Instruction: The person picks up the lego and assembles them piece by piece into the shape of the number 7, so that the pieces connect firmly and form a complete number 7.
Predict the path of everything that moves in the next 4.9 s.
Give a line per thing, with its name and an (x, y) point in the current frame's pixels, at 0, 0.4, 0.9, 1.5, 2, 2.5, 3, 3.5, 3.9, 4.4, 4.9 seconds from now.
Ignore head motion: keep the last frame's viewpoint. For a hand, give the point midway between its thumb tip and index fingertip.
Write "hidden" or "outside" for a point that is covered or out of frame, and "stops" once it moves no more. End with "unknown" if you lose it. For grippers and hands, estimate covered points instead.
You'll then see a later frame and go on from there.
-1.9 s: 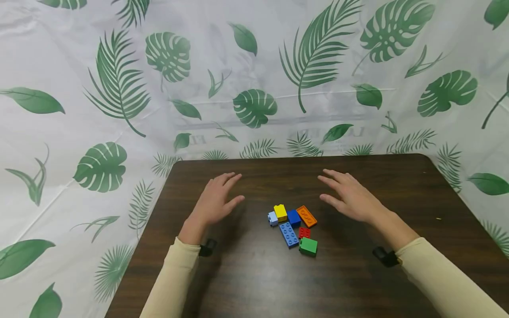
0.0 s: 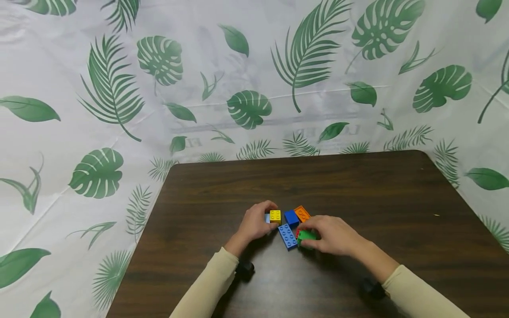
green square brick: (307, 238) (293, 212) (275, 209) stops
dark blue square brick: (291, 218) (291, 218) hidden hidden hidden hidden (290, 219) (291, 217) (291, 217) (300, 198) (286, 199)
right hand: (300, 237) (294, 210) (277, 207) (277, 209) (278, 210) (278, 210) (288, 209) (286, 216) (288, 217) (302, 197) (287, 198)

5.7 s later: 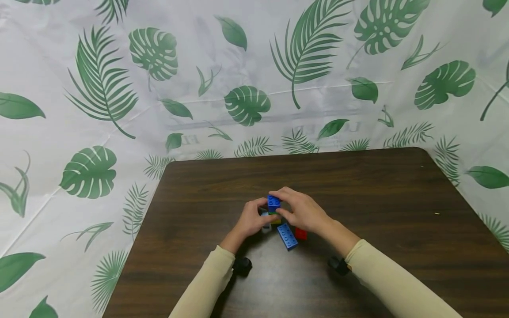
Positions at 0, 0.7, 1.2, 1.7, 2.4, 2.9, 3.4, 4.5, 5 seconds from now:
long orange plate: (302, 217) (302, 217) (302, 217) (302, 217) (302, 217) (302, 217) (302, 217) (305, 214) (296, 200)
left hand: (281, 210) (281, 210) (281, 210) (282, 210) (282, 209) (280, 200) (279, 202) stops
right hand: (275, 203) (275, 204) (275, 203) (276, 203) (275, 204) (276, 204) (283, 202) (311, 214) (301, 200)

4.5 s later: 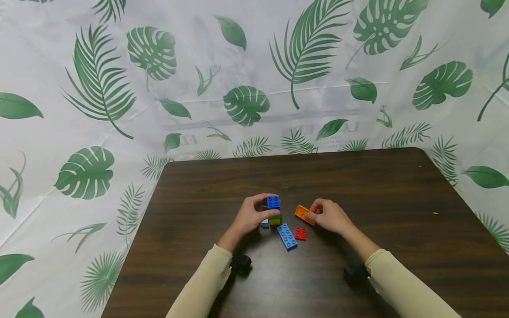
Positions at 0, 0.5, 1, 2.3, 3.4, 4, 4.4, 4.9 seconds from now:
long orange plate: (305, 215) (297, 201) (291, 186) (276, 209) (293, 199) (285, 184) (270, 193) (267, 199)
right hand: (311, 214) (301, 200) (297, 183) (280, 209) (296, 199) (291, 183) (278, 194) (274, 201)

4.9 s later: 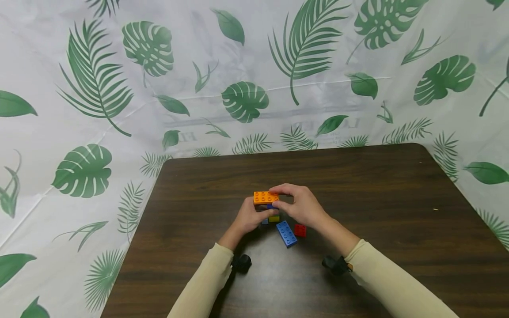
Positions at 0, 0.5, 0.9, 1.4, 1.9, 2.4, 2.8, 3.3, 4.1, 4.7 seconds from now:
small red plate: (301, 231) (301, 231) (301, 231) (301, 231) (301, 231) (301, 231) (301, 231) (301, 230) (286, 227) (264, 235)
left hand: (279, 206) (280, 201) (277, 197) (279, 197) (278, 197) (278, 198) (278, 199) (262, 203) (258, 224) (267, 231)
right hand: (274, 198) (274, 199) (273, 199) (274, 199) (274, 199) (273, 199) (280, 199) (302, 229) (287, 229) (277, 235)

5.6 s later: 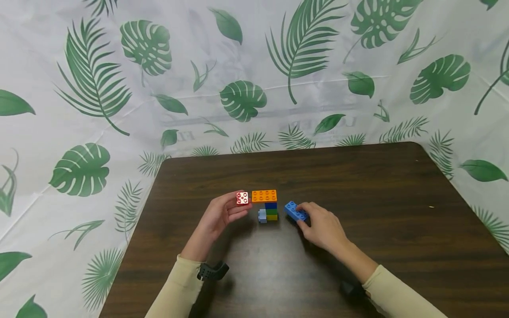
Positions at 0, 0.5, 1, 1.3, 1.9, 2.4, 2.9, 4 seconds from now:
long light blue plate: (296, 212) (281, 183) (258, 189) (254, 189) (252, 193) stops
right hand: (298, 216) (287, 189) (264, 192) (259, 194) (257, 197) (258, 188) stops

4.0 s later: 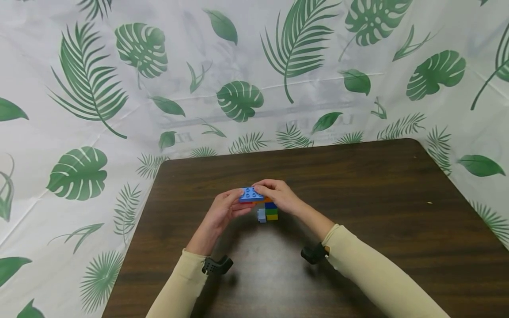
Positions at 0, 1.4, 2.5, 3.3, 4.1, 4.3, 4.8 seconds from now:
small pale blue brick: (262, 216) (262, 216) (260, 214) hidden (277, 192) (273, 191) (272, 191)
left hand: (248, 190) (251, 192) (257, 197) stops
right hand: (257, 188) (260, 187) (262, 224) (271, 234) (277, 199) (273, 197) (271, 196)

